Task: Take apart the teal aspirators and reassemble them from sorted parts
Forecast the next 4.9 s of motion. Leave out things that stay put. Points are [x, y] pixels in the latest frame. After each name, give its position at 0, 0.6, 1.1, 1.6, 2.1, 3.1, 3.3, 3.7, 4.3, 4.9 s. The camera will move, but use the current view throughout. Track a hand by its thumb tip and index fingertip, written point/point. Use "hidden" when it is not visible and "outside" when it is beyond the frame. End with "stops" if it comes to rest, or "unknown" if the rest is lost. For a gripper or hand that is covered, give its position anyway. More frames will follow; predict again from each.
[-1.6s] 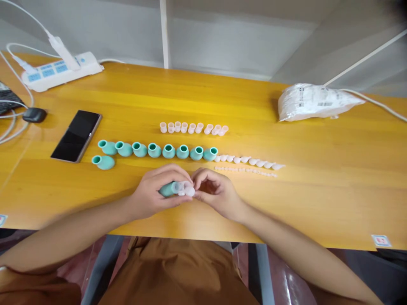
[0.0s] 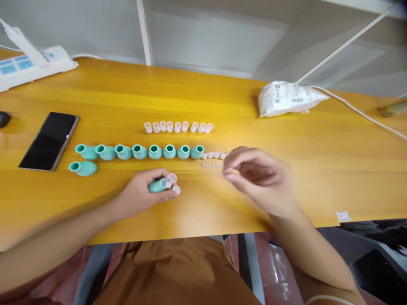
teal aspirator bulb: [156, 186] [158, 185] [160, 187] [159, 191] [161, 190] [160, 188] [160, 188] [163, 189] [166, 205] [167, 209]
translucent cylindrical connector: [170, 180] [173, 180] [174, 182] [174, 186] [172, 183] [174, 181] [174, 181] [177, 181] [180, 187] [181, 192]
translucent cone nozzle: [176, 190] [177, 188] [177, 189] [180, 199] [189, 204] [269, 161] stops
tiny translucent valve: [224, 175] [261, 168] stops
left hand: [180, 193]/[170, 188] [180, 189]/[172, 187] [181, 193]/[174, 188] [181, 196]/[172, 194] [182, 194]/[178, 196] [178, 191]/[173, 192] [178, 191]/[174, 191] [176, 193]/[177, 192] [180, 196]/[182, 203] [180, 202]/[183, 212]
right hand: [225, 177]/[229, 171] [262, 166]/[266, 167] [284, 169]/[278, 168] [180, 211]/[178, 193] [190, 207]/[187, 195] [266, 162]/[268, 158] [267, 162]/[268, 157] [280, 167]/[286, 155] [188, 201]/[182, 185] [188, 205]/[181, 193]

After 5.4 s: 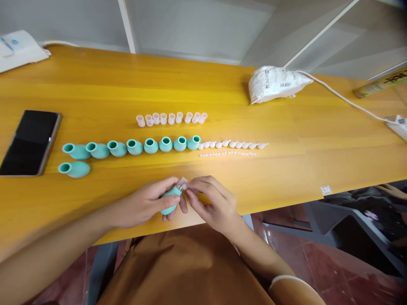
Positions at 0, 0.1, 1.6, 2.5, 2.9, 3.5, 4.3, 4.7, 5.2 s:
teal aspirator bulb: [170, 201] [171, 200] [171, 194] [171, 192] [171, 193] [172, 192] [172, 198] [174, 198] [170, 196]
translucent cylindrical connector: [182, 184] [183, 183] [185, 183] [184, 182] [184, 182] [185, 182] [192, 195] [193, 193] [225, 143]
tiny translucent valve: hidden hidden [189, 186] [262, 155] [263, 157] [258, 153] [257, 155] [257, 155] hidden
left hand: [184, 195]/[186, 201] [185, 196]/[187, 200] [188, 200]/[183, 201] [186, 199]/[185, 193] [187, 199]/[184, 193] [187, 199]/[187, 190] [189, 207]/[182, 201] [184, 202]/[182, 200] [178, 208]/[184, 197]
right hand: [191, 193]/[185, 187] [192, 191]/[186, 188] [194, 186]/[191, 190] [263, 160]/[265, 160] [265, 158]/[265, 157] [259, 155]/[259, 154] [187, 201]/[187, 193] [190, 197]/[188, 193] [218, 143]/[217, 141]

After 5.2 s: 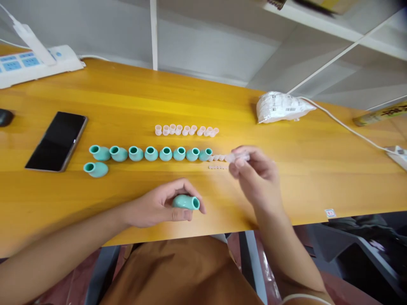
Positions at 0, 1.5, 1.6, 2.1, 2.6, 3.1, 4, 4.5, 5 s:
teal aspirator bulb: [186, 202] [201, 172] [201, 171] [200, 174] [200, 174] [200, 174] [200, 174] [200, 174] [157, 170]
translucent cylindrical connector: [240, 158] [220, 132] stops
left hand: [195, 215]/[198, 204] [202, 175]/[203, 168] [200, 174]/[203, 166] [193, 193]/[194, 195] [189, 201]/[182, 206] [188, 201]/[181, 206] [188, 200]/[181, 205] [198, 185]/[210, 177] [161, 172]/[161, 167]
right hand: [233, 157]/[231, 155] [260, 124]/[253, 123] [262, 124]/[254, 123] [262, 127]/[251, 124] [239, 135]/[230, 133] [261, 121]/[253, 140] [246, 144]/[241, 150] [241, 150]/[236, 159] [246, 149]/[242, 157]

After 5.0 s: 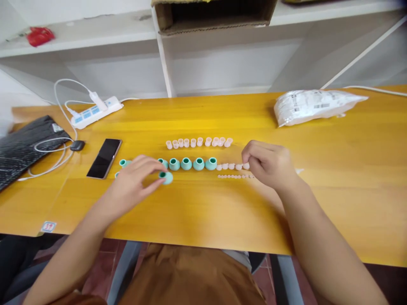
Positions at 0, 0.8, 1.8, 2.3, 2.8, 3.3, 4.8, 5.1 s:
teal aspirator bulb: [166, 177] [137, 177] stops
translucent cone nozzle: [219, 167] [219, 167] [220, 166] [221, 166] [218, 166] [198, 187] [203, 189] [202, 188]
left hand: [166, 178]/[167, 174] [140, 181]/[140, 175] [195, 193]/[201, 200] [196, 195]/[200, 203] [201, 190]/[206, 197] [204, 189]/[206, 191] [203, 192]/[203, 189] [203, 192]/[203, 188]
right hand: [254, 156]/[247, 165] [270, 144]/[262, 150] [223, 167]/[219, 165] [220, 166]/[220, 168] [222, 172]/[220, 172] [223, 173]/[219, 171] [209, 189]/[207, 190] [208, 190]/[206, 191]

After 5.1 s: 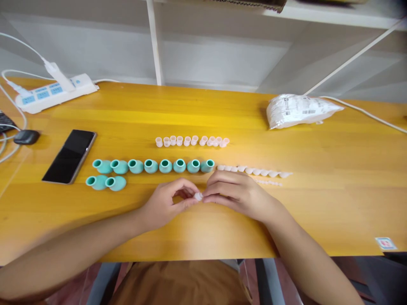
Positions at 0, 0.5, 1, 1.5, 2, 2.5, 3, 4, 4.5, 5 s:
right hand: [207, 200]/[204, 200] [206, 199]/[202, 200] [206, 201]/[201, 195] [204, 202]/[200, 198] [203, 201]/[199, 198] [202, 201]/[201, 197] [200, 202]/[199, 197] [199, 202]/[196, 197] [203, 202]/[197, 200] [216, 200]/[209, 198]

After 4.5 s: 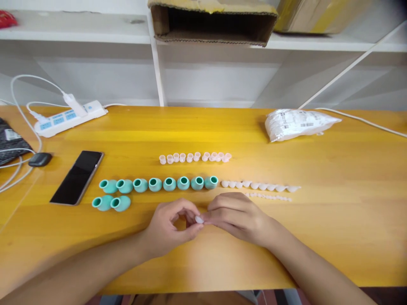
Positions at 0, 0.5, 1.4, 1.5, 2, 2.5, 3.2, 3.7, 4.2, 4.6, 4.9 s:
translucent cylindrical connector: [227, 158] [227, 158] [227, 158] [227, 158] [227, 158] [227, 160] [217, 238] [213, 262] [208, 263] [206, 238] [195, 219]
translucent cone nozzle: [199, 219] [200, 218] [192, 214] [191, 214] [187, 213] [187, 212] [187, 212] [187, 212] [187, 212] hidden hidden
left hand: [203, 226]/[199, 221] [201, 224]/[202, 220] [181, 213]/[193, 213] [183, 213]/[194, 213] [185, 214]/[193, 212] [195, 257]/[194, 261] [202, 240]/[207, 224] [212, 268]/[215, 266] [199, 269]/[208, 267] [207, 245]/[206, 241] [200, 227]/[195, 222]
right hand: [210, 223]/[204, 221] [223, 222]/[216, 219] [241, 180]/[239, 189] [248, 170]/[244, 179] [237, 161]/[232, 155] [230, 162]/[226, 159] [226, 235]/[224, 230] [232, 198]/[229, 200] [228, 198]/[235, 205] [226, 197]/[232, 205] [221, 211]/[217, 213]

